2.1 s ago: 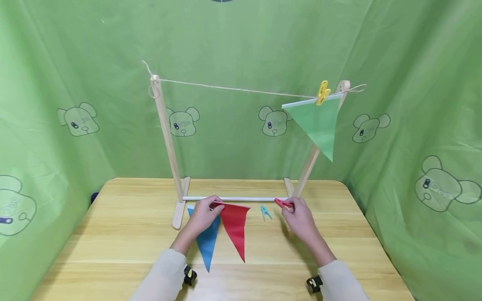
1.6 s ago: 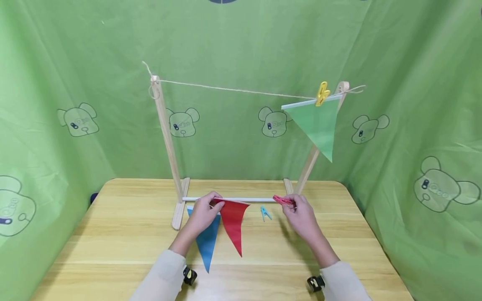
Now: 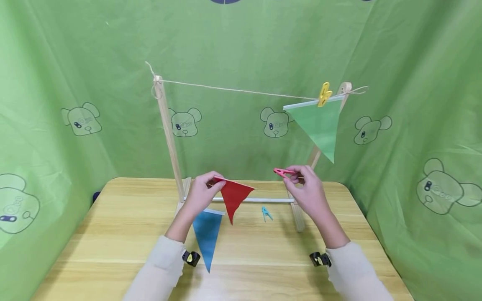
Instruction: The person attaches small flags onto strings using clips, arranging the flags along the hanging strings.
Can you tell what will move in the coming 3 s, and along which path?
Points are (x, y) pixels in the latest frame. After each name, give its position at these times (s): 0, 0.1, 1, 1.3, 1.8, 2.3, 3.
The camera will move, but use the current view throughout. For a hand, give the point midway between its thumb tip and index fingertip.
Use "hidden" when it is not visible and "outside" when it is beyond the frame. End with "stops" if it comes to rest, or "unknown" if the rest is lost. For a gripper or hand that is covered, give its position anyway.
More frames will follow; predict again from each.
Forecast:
red triangular flag: (233, 195) (233, 194) (233, 184) (235, 181) (237, 173) (239, 164) (243, 156)
red clothespin: (284, 172) (284, 169) (283, 156) (283, 151) (282, 141) (281, 129) (284, 110)
left hand: (238, 181) (238, 179) (237, 166) (239, 162) (240, 154) (241, 147) (243, 137)
right hand: (296, 175) (297, 171) (296, 158) (298, 153) (298, 141) (298, 131) (302, 111)

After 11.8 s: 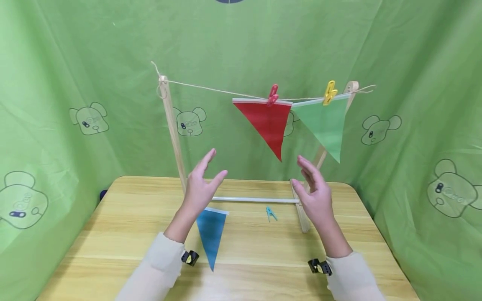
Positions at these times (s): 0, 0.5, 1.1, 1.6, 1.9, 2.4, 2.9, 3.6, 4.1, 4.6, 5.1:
left hand: (233, 159) (232, 176) (225, 191) (220, 199) (219, 206) (217, 206) (216, 208) (216, 208) (216, 210) stops
right hand: (306, 170) (297, 182) (288, 195) (286, 204) (284, 209) (282, 214) stops

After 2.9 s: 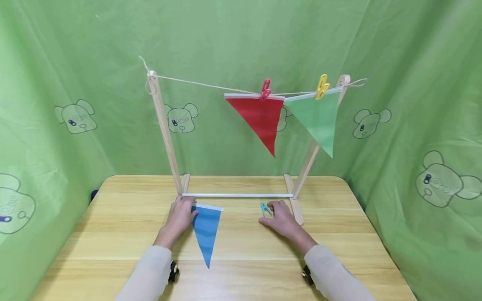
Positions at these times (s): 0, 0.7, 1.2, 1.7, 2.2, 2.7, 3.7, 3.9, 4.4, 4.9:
light blue clothespin: (265, 208) (265, 208) (265, 209) (265, 208) (265, 207) (266, 208) (268, 207) (269, 206) (268, 203) (270, 199)
right hand: (275, 211) (275, 211) (275, 212) (276, 212) (277, 211) (277, 212) (279, 210) (280, 209) (280, 206) (283, 202)

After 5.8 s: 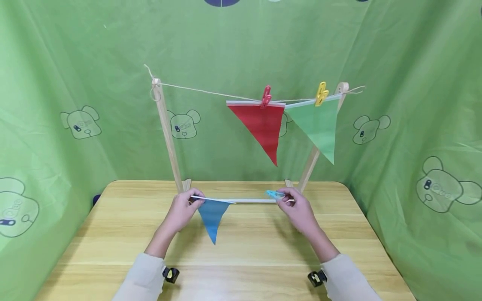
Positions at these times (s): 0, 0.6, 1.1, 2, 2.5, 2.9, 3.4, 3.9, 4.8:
blue triangular flag: (212, 215) (212, 208) (212, 200) (212, 190) (212, 183) (214, 176) (211, 171) (211, 160) (210, 147)
light blue clothespin: (275, 195) (278, 187) (278, 180) (277, 170) (276, 163) (272, 154) (268, 148) (263, 133) (258, 112)
left hand: (217, 199) (216, 192) (215, 186) (216, 175) (215, 166) (216, 160) (213, 152) (209, 142) (206, 126)
right hand: (288, 196) (291, 188) (291, 180) (291, 170) (291, 163) (290, 155) (284, 148) (280, 134) (276, 112)

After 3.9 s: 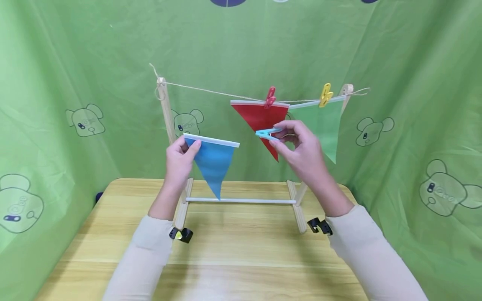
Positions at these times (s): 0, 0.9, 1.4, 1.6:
blue triangular flag: (214, 160) (213, 147) (212, 139) (212, 136)
light blue clothespin: (267, 134) (263, 112) (261, 102) (261, 98)
left hand: (213, 141) (210, 126) (208, 119) (207, 116)
right hand: (284, 134) (280, 113) (277, 102) (276, 98)

